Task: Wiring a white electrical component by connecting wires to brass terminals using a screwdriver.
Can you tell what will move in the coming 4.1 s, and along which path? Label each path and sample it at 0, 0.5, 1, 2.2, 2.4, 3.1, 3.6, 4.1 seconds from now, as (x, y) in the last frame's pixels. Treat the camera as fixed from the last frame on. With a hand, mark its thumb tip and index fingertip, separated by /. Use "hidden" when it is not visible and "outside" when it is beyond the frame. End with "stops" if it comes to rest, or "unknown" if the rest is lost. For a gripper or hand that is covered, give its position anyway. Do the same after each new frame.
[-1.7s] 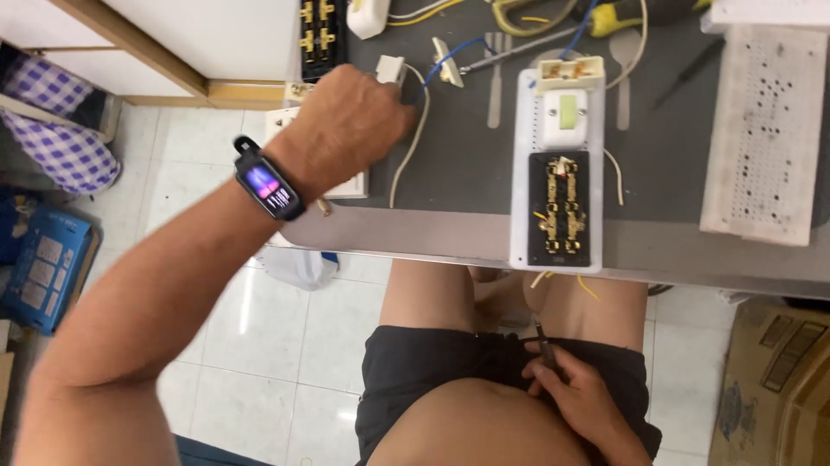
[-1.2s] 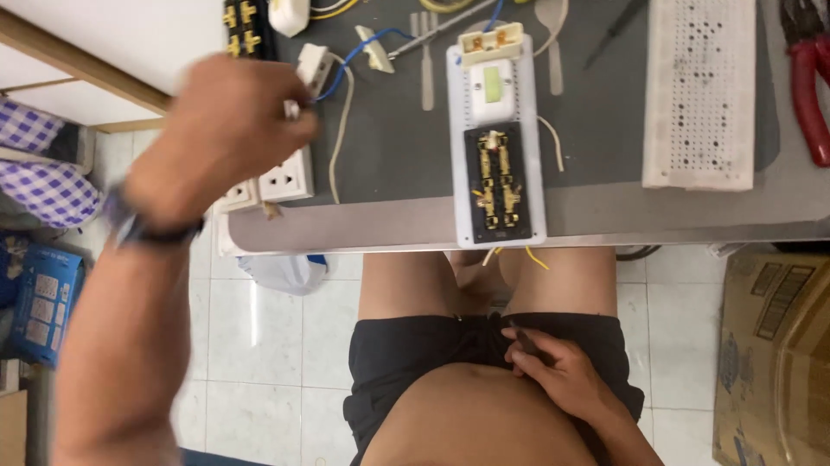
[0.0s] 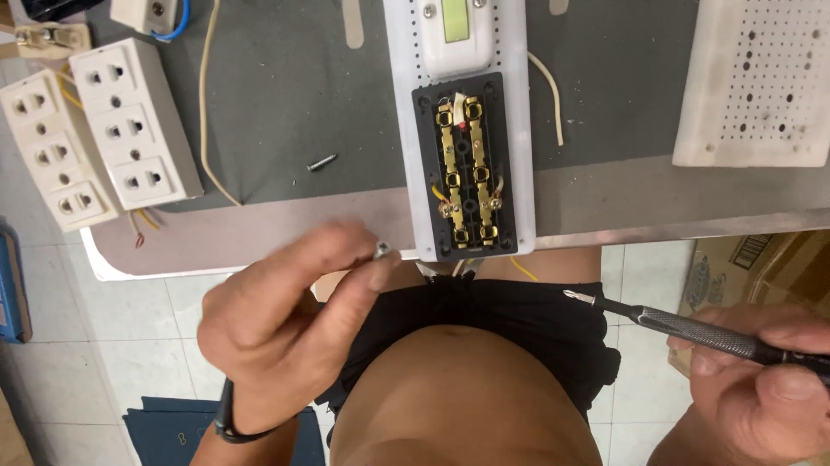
black precision screwdriver with blue cap: (713, 338) (760, 342) (751, 314) (647, 353) (603, 355) (573, 325) (539, 328) (596, 307)
small silver screw: (383, 249) (455, 248) (527, 247) (517, 248) (515, 252) (514, 253) (511, 259) (509, 265)
left hand: (380, 266)/(352, 224) (462, 292)/(475, 282) (529, 266)/(535, 265) (518, 267)/(528, 258) (518, 268)/(526, 257) (514, 272)/(518, 258) (512, 274)/(524, 245) (505, 275)/(513, 256)
right hand: (791, 371)/(770, 336) outside/(767, 371) outside/(732, 305) (574, 347)/(709, 359) (539, 339)/(658, 369) (563, 314)/(642, 334) (508, 325)/(509, 297) (546, 332)/(602, 258)

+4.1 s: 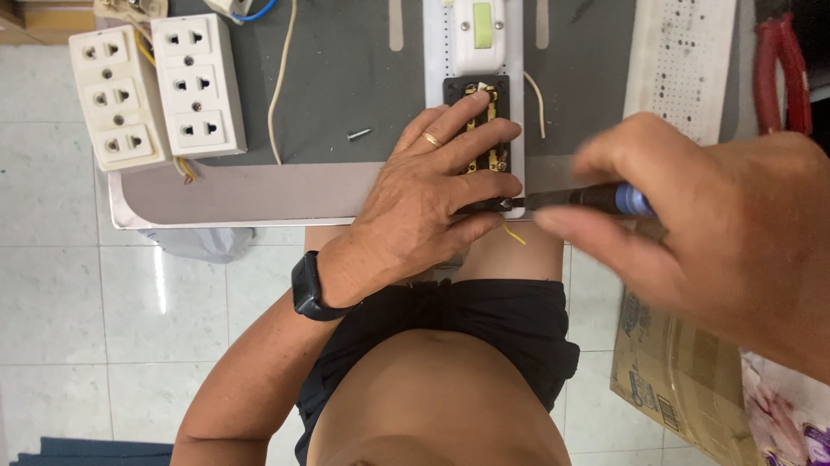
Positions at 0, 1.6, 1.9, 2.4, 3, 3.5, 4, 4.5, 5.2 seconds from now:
black precision screwdriver with blue cap: (581, 198) (623, 242) (644, 213) (544, 150) (609, 193) (653, 189) (630, 171) (593, 171) (565, 171)
small silver screw: (359, 133) (380, 137) (406, 95) (436, 93) (426, 89) (418, 86) (425, 84) (434, 81) (430, 71)
left hand: (502, 216)/(513, 191) (355, 111)/(362, 127) (396, 74)/(395, 47) (420, 69)/(429, 40) (397, 53)/(412, 65) (395, 82)/(397, 83) (376, 108)/(397, 129) (428, 93)/(443, 89) (434, 86)/(453, 84)
right hand: (545, 226)/(584, 160) (703, 217)/(639, 243) (653, 242)/(638, 267) (571, 170)/(577, 157) (624, 195)/(638, 186) (694, 194)/(707, 192) (670, 170)/(681, 174) (627, 190)/(643, 185) (606, 194)/(618, 188)

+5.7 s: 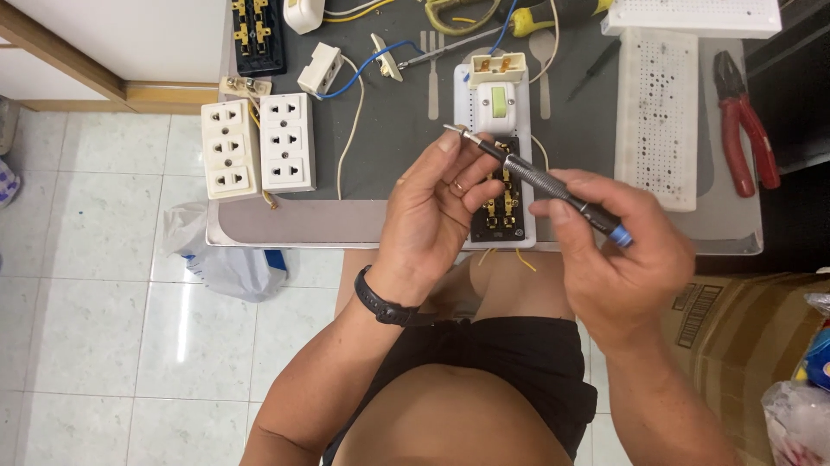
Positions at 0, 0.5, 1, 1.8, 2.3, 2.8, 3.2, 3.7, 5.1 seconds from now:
black precision screwdriver with blue cap: (549, 185) (555, 126) (523, 124) (519, 126) (497, 110) (486, 104) (488, 104) (490, 98) (470, 116)
left hand: (450, 140)/(468, 136) (457, 188)/(451, 160) (466, 184)/(459, 165) (487, 201)/(464, 172) (491, 208)/(465, 173) (487, 210)/(463, 178) (479, 199)/(460, 173) (457, 146)/(467, 127) (455, 157)/(463, 144)
right hand: (559, 198)/(574, 188) (559, 124)/(557, 112) (529, 122)/(525, 113) (522, 126)/(522, 130) (486, 97)/(528, 108) (480, 93)/(487, 83) (484, 86)/(477, 86) (486, 95)/(492, 88) (463, 110)/(522, 88)

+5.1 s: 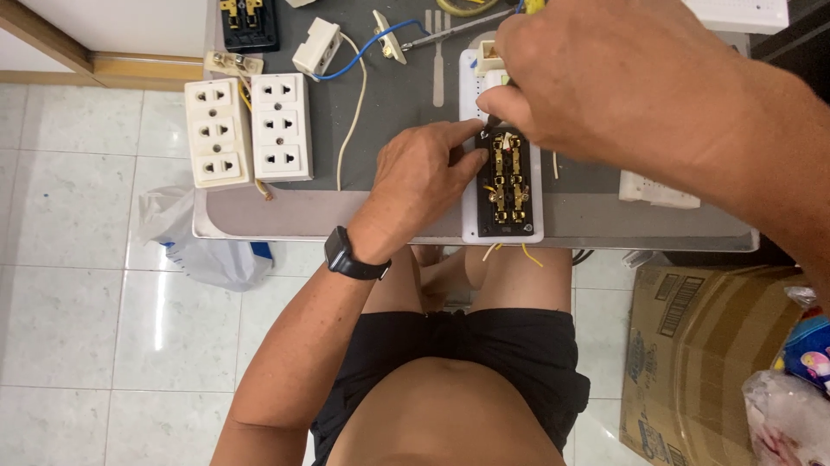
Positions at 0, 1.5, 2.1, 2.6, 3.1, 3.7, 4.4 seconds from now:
small silver screw: (485, 135) (467, 139) stops
left hand: (476, 153)/(482, 138) (464, 177)/(456, 162) (463, 177)/(456, 139) (466, 177)/(461, 140) (462, 176)/(470, 146) (462, 175)/(466, 153) (461, 177)/(469, 124)
right hand: (492, 103)/(558, 82) (506, 114)/(514, 107) (517, 103)/(512, 110) (530, 108)/(531, 107) (526, 115)/(525, 134) (529, 119)/(528, 131) (516, 125)/(535, 135)

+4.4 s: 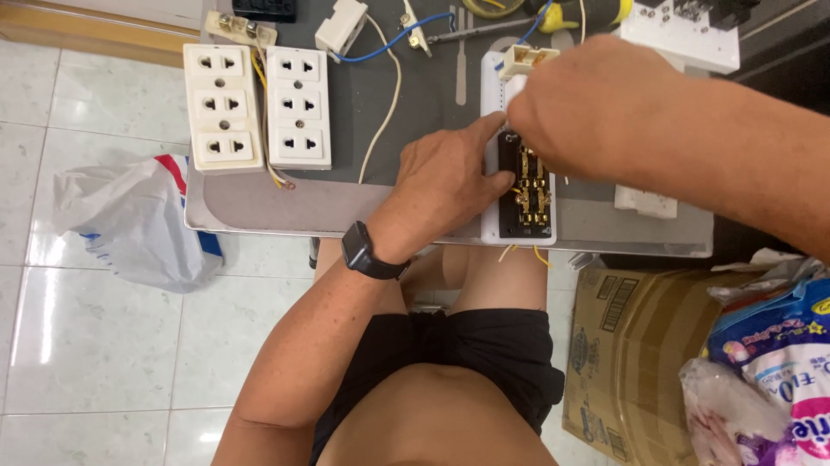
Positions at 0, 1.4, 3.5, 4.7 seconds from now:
small silver screw: (508, 137) (510, 141) (527, 143) (527, 143)
left hand: (498, 176)/(503, 125) (479, 163)/(484, 165) (538, 241)/(553, 184) (528, 245)/(547, 202)
right hand: (561, 129)/(572, 141) (573, 114)/(556, 120) (740, 185)/(800, 196) (651, 253)/(632, 237)

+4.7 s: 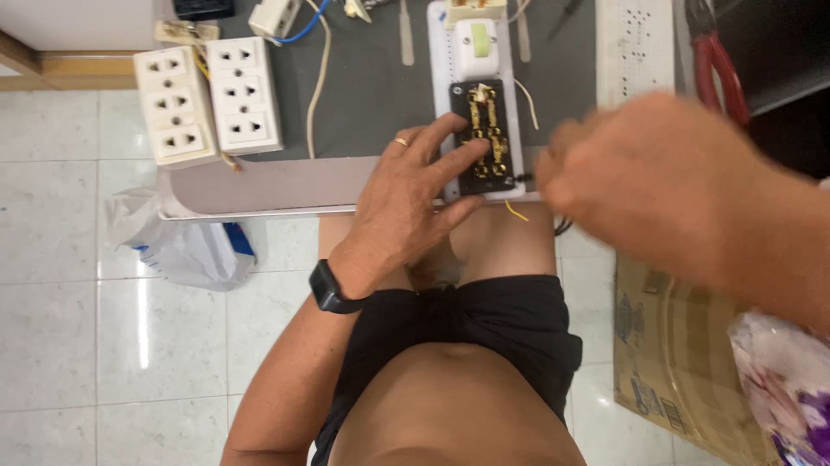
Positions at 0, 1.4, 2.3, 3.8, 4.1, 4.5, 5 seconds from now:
black precision screwdriver with blue cap: (534, 176) hidden (538, 174) hidden hidden (581, 307) (584, 129)
white three-outlet socket cover: (243, 93) (243, 93) (243, 93) (242, 44) (371, 155) (405, 150) (402, 148)
left hand: (479, 196)/(484, 146) (476, 199)/(483, 143) (361, 206)/(346, 159) (265, 134)/outside (385, 227)/(384, 99) (429, 219)/(391, 98) (418, 208)/(388, 98)
right hand: (610, 185)/(590, 172) (606, 159)/(561, 166) (601, 173)/(585, 188) unknown

